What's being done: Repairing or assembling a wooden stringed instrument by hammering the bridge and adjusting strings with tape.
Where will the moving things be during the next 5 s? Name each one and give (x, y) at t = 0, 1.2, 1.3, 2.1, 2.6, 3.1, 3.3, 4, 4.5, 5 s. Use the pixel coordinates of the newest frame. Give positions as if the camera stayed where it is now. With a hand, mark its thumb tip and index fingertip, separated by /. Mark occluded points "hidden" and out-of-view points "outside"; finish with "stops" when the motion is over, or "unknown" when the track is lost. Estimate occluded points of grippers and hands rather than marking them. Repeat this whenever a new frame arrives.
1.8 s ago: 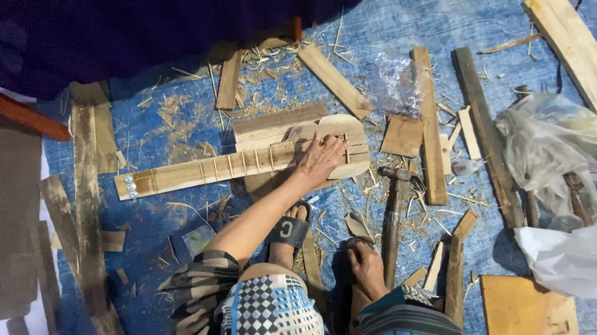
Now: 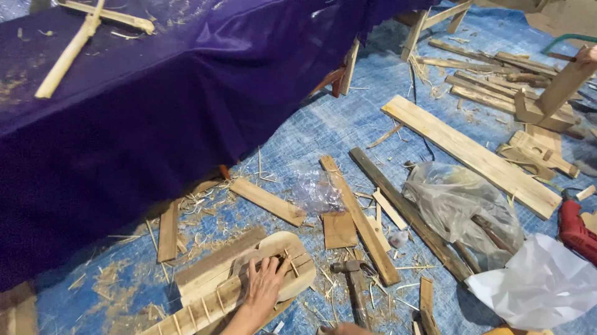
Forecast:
left hand: (266, 289)/(289, 255) (282, 277)/(289, 255) (281, 276)/(288, 254) (286, 276)/(288, 255) (283, 276)/(289, 258) (281, 279)/(290, 260) (280, 280)/(290, 260) (270, 283)/(292, 258) (268, 282)/(293, 258) (273, 279)/(294, 258)
right hand: outside (293, 276)/(297, 268) (293, 275)/(297, 269) (294, 270)/(295, 268) (295, 269)/(295, 268) (294, 269)/(295, 267) (295, 269)/(295, 266) outside outside outside

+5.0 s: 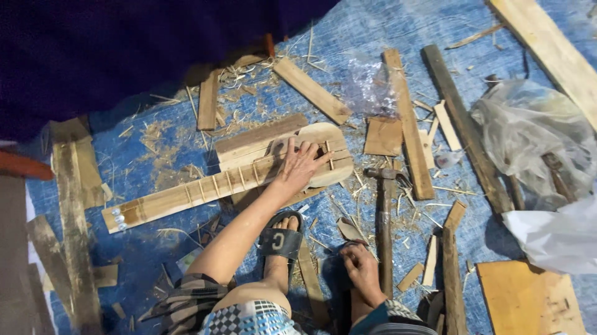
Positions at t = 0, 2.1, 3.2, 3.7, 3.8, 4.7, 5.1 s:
roll of black electrical tape: hidden hidden hidden (391, 178) (392, 181) (375, 186) (368, 186)

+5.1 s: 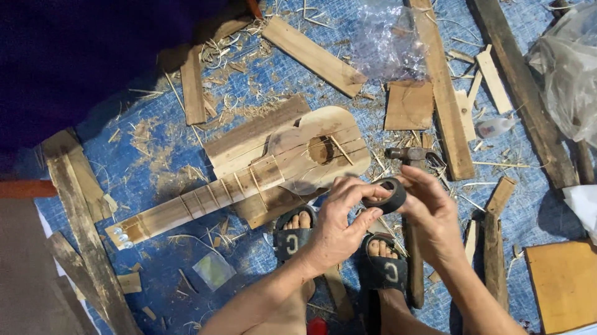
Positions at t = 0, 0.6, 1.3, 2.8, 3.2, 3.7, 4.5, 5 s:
roll of black electrical tape: (385, 195) (381, 197) (379, 203) (388, 185) (409, 170) (413, 175) (381, 201) (401, 234)
left hand: (383, 208)/(388, 192) (375, 210)/(385, 200) (378, 213)/(388, 201) (359, 183)/(369, 163) (363, 191)/(359, 192) (366, 192)/(364, 193) (360, 195)/(356, 194) (390, 232)/(384, 229)
right hand: (403, 199)/(404, 170) (395, 207)/(396, 187) (396, 204)/(394, 189) (405, 199)/(400, 180) (419, 185)/(398, 175) (419, 190)/(400, 183) (388, 213)/(372, 201) (398, 229)/(390, 219)

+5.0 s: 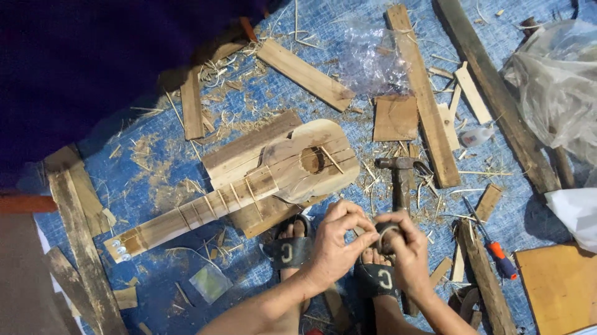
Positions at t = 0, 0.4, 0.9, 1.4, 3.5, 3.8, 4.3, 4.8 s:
roll of black electrical tape: (387, 236) (372, 257) (369, 267) hidden hidden (377, 260) (379, 267) (370, 230)
left hand: (376, 233)/(369, 231) (367, 235)/(363, 235) (362, 234)/(359, 233) (365, 236)/(356, 237) (375, 235)/(370, 235) (376, 248)/(368, 249) (382, 250)/(382, 245) (372, 227)/(367, 205)
right hand: (385, 232)/(377, 223) (376, 245)/(362, 233) (365, 239)/(355, 231) (365, 241)/(356, 236) (384, 230)/(376, 230) (382, 250)/(376, 252) (381, 251)/(382, 261) (396, 205)/(390, 202)

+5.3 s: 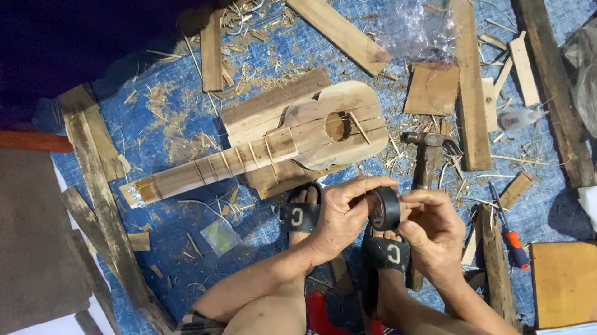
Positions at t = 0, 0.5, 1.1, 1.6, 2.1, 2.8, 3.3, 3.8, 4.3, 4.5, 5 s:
roll of black electrical tape: (383, 208) (386, 211) (391, 215) (390, 217) (395, 216) (399, 218) (391, 206) (392, 206) (393, 209) (396, 210) (390, 205)
left hand: (379, 192)/(396, 182) (363, 188)/(390, 185) (371, 192)/(391, 185) (388, 206)/(398, 200) (371, 196)/(390, 186) (389, 202)/(396, 192) (374, 187)/(388, 178) (378, 185)/(390, 179) (376, 188)/(393, 186) (373, 188)/(397, 186) (376, 183)/(390, 182)
right hand: (404, 226)/(408, 200) (396, 220)/(396, 221) (404, 237)/(402, 232) (416, 244)/(397, 214) (414, 234)/(403, 225) (417, 221)/(414, 226) (406, 219)/(396, 218) (407, 217)/(395, 217) (407, 227)/(396, 221) (395, 229)/(395, 222) (405, 221)/(395, 216)

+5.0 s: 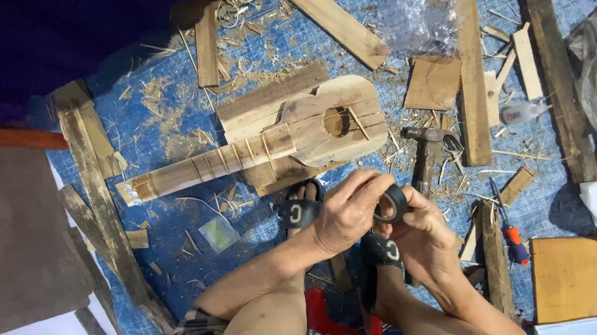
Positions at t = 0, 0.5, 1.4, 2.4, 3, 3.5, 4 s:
roll of black electrical tape: (390, 203) (375, 193) (380, 211) (379, 215) (381, 216) (379, 220) (377, 222)
left hand: (376, 180)/(390, 180) (365, 179)/(377, 171) (381, 199)/(390, 195) (387, 205)/(391, 207) (388, 207)/(396, 205) (384, 210)/(392, 211) (371, 213)/(387, 214)
right hand: (406, 220)/(395, 215) (397, 212)/(400, 188) (405, 201)/(399, 208) (406, 208)/(407, 211) (410, 216)/(407, 205) (411, 217)/(402, 212) (404, 209)/(402, 213)

